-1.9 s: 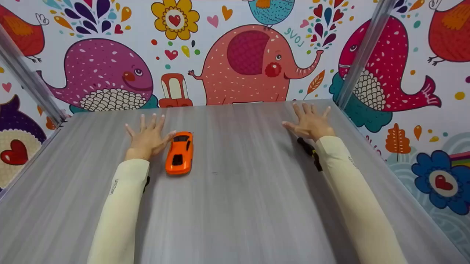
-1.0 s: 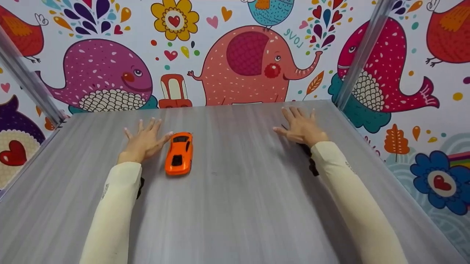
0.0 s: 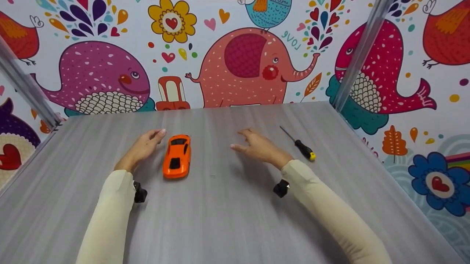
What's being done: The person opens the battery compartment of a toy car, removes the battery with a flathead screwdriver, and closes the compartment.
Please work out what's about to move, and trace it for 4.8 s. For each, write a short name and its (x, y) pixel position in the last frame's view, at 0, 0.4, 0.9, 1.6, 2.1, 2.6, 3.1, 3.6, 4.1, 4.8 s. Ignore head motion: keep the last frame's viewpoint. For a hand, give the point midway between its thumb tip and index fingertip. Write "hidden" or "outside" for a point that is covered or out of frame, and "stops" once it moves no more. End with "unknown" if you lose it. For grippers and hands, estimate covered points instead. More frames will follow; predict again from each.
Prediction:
orange toy car: (177, 156) (177, 156) (177, 156) (177, 157) (179, 157) (182, 157) (189, 156) (198, 155) (202, 149) (212, 145)
left hand: (165, 133) (165, 133) (168, 137) (172, 143) (172, 143) (170, 142) (173, 143) (180, 144) (180, 140) (187, 141)
right hand: (234, 143) (214, 154) (196, 161) (187, 163) (187, 167) (191, 166) (200, 164) (214, 161) (222, 158) (233, 149)

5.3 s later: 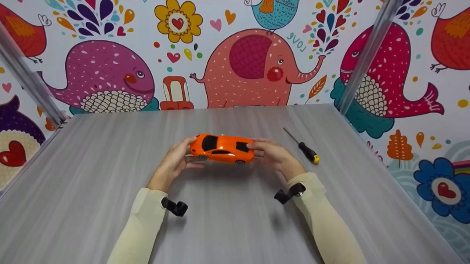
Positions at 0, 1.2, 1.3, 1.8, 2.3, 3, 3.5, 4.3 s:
orange toy car: (222, 149) (234, 163) (234, 163) (233, 165) (232, 161) (232, 159) stops
left hand: (198, 142) (211, 162) (211, 162) (209, 163) (207, 162) (211, 160) (210, 164) (207, 155)
right hand: (245, 147) (255, 154) (255, 155) (253, 158) (252, 163) (252, 158) stops

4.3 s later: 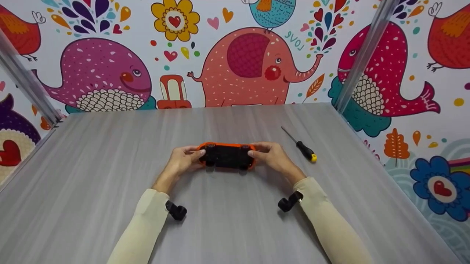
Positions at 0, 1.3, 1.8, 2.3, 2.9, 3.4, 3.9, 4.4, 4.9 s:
orange toy car: (227, 157) (232, 166) (234, 158) (232, 149) (231, 150) (229, 152) (229, 156) stops
black battery cover: (226, 157) (231, 165) (233, 157) (232, 148) (231, 150) (229, 152) (229, 155) stops
left hand: (204, 154) (207, 151) (209, 147) (224, 157) (222, 156) (221, 159) (223, 162) (225, 165) (226, 166)
right hand: (248, 153) (243, 166) (244, 161) (242, 154) (240, 158) (240, 160) (239, 164) (241, 159) (239, 155)

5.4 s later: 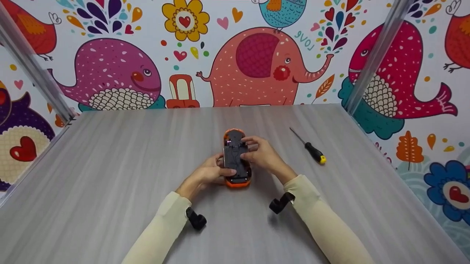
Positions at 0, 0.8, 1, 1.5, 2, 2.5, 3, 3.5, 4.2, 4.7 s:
black battery cover: (236, 155) (236, 156) (237, 156) (237, 156) (237, 155) (237, 154) (249, 138) (269, 135) (274, 147) (274, 147)
right hand: (241, 151) (240, 156) (241, 156) (242, 155) (244, 152) (243, 150) (258, 136) (277, 133) (283, 145) (281, 146)

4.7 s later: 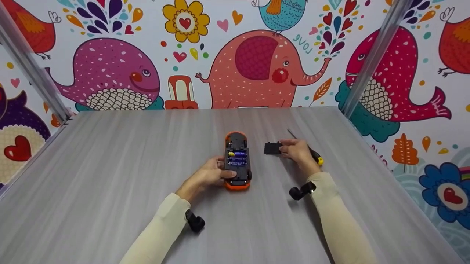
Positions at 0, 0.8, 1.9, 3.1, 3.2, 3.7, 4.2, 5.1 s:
black and yellow screwdriver: (311, 151) (307, 146) (314, 145) (312, 124) (310, 123) (295, 125) (292, 125) (283, 131)
right hand: (280, 148) (305, 149) (323, 156) (324, 122) (321, 120) (307, 122) (301, 124) (290, 129)

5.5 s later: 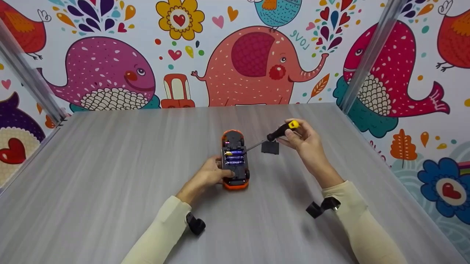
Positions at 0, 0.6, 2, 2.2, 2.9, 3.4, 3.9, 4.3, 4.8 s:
black and yellow screwdriver: (272, 137) (268, 138) (266, 137) (267, 138) (277, 141) (273, 142) (281, 137) (289, 136) (292, 143)
purple battery with yellow end: (234, 153) (235, 153) (235, 154) (235, 155) (234, 154) (238, 157) (261, 186) stops
right hand: (285, 130) (280, 132) (276, 130) (280, 131) (293, 136) (291, 137) (298, 130) (304, 125) (301, 124)

